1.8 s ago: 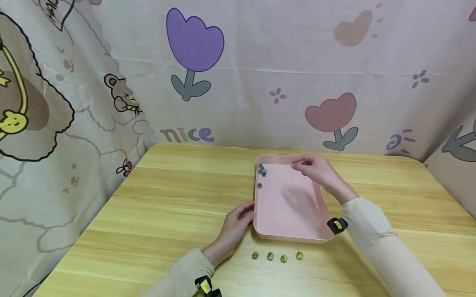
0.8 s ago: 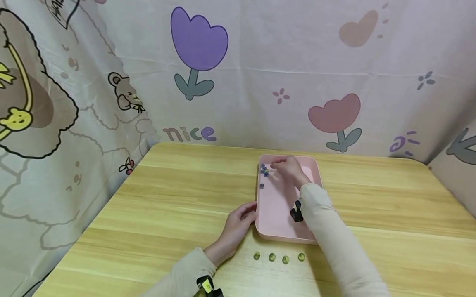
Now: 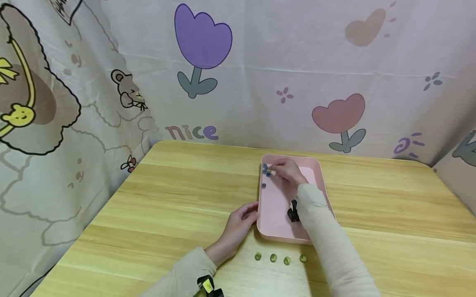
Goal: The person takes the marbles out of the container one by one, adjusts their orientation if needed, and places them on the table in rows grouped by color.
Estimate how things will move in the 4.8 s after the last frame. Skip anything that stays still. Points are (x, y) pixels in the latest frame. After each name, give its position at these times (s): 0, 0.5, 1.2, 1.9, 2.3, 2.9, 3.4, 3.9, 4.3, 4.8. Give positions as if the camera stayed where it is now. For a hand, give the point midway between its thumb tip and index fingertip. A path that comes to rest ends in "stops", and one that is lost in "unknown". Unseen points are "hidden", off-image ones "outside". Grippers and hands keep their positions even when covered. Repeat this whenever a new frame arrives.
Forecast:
yellow glass marble: (269, 170) (269, 170) (269, 171) (270, 171) (270, 171) (272, 169) (276, 163) (281, 159) (287, 165) (294, 167)
right hand: (267, 168) (267, 171) (266, 173) (267, 172) (268, 171) (268, 168) (272, 162) (278, 161) (285, 167) (292, 169)

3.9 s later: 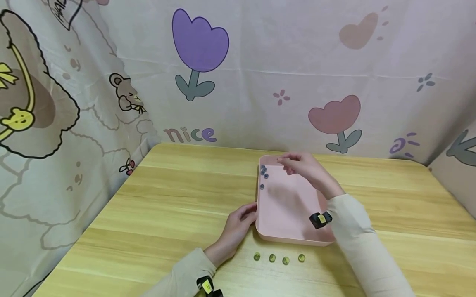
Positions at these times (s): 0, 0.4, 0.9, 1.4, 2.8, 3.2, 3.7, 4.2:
yellow glass marble: (278, 160) (284, 165) (291, 168) (288, 173) (296, 201) (297, 207) (304, 221) (308, 235)
right hand: (275, 162) (282, 167) (289, 170) (286, 177) (293, 205) (294, 212) (301, 225) (308, 240)

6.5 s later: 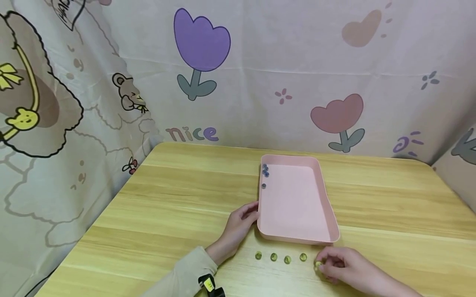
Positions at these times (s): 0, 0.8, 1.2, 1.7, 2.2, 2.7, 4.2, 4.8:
right hand: (317, 271) (316, 271) (316, 270) (316, 267) (316, 269) (316, 269) (338, 235) (320, 205)

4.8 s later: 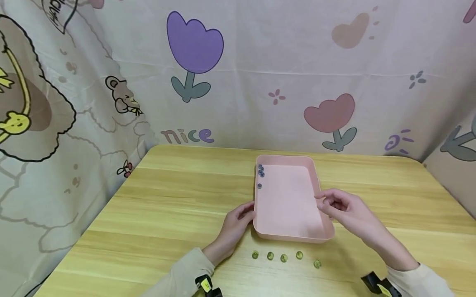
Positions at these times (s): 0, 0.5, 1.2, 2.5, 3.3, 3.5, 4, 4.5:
right hand: (315, 203) (308, 209) (300, 207) (304, 209) (308, 203) (307, 205) (300, 201) (296, 194)

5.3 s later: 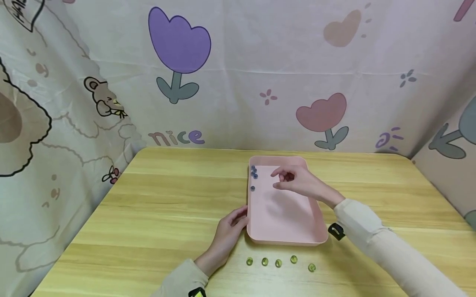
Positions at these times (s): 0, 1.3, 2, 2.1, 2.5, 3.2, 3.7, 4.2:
right hand: (269, 183) (251, 185) (250, 190) (250, 190) (249, 191) (249, 191) (249, 187) (251, 185)

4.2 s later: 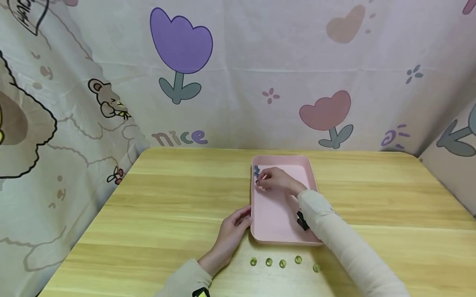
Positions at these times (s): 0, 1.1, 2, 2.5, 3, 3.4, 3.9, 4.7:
blue glass marble: (257, 182) (264, 172) (276, 178) (278, 183) (283, 181) (285, 184) (283, 189) (288, 206)
right hand: (254, 185) (261, 175) (273, 182) (275, 186) (279, 185) (282, 188) (280, 194) (284, 212)

